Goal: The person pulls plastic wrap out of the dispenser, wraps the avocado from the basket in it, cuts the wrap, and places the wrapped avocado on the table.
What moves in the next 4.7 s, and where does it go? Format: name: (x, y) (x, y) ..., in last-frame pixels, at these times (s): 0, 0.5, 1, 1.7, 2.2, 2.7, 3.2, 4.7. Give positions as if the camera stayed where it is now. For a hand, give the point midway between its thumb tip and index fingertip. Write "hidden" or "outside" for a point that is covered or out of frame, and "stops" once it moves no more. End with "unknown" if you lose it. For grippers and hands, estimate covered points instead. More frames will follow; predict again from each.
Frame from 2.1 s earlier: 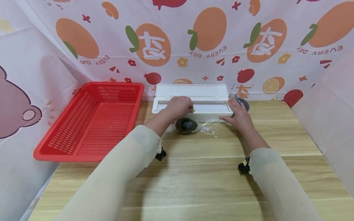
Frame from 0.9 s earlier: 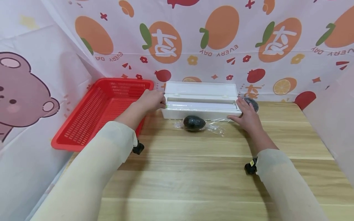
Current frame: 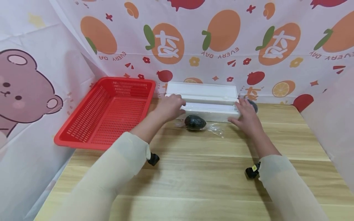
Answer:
left hand: (176, 110) (190, 118) (190, 120) (189, 122) (187, 123) (182, 123) (176, 116) (179, 122)
right hand: (223, 111) (218, 129) (208, 128) (190, 125) stops

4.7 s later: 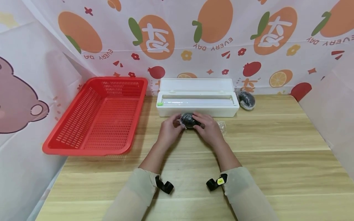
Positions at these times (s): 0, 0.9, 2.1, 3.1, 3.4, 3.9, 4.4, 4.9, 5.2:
dark avocado in plastic wrap: (189, 120) (190, 121) (193, 122) (190, 123) (190, 124) (188, 126) (187, 127) stops
left hand: (174, 121) (181, 120) (183, 123) (182, 125) (182, 124) (176, 118) (179, 119) (176, 117) (175, 116)
right hand: (183, 121) (184, 120) (194, 119) (186, 116) (189, 117) (181, 124) (178, 127) (180, 120) (177, 122)

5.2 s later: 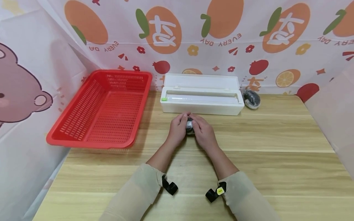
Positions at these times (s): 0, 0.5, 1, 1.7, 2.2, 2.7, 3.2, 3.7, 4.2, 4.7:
dark avocado in plastic wrap: (190, 125) (188, 126) (194, 125) (190, 125) (194, 124) (193, 126) (191, 128) (191, 128) (197, 127) (201, 122)
left hand: (179, 113) (176, 113) (185, 113) (178, 114) (184, 115) (183, 117) (181, 118) (182, 118) (186, 114) (190, 120)
right hand: (182, 118) (176, 122) (186, 116) (181, 121) (185, 117) (185, 119) (184, 120) (183, 119) (192, 115) (197, 112)

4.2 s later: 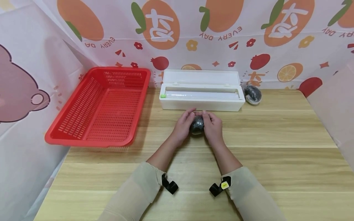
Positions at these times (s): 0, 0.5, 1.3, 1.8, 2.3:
dark avocado in plastic wrap: (197, 125) (201, 120) (196, 114) (195, 112) hidden
left hand: (186, 111) (190, 117) (181, 113) (180, 113) unknown

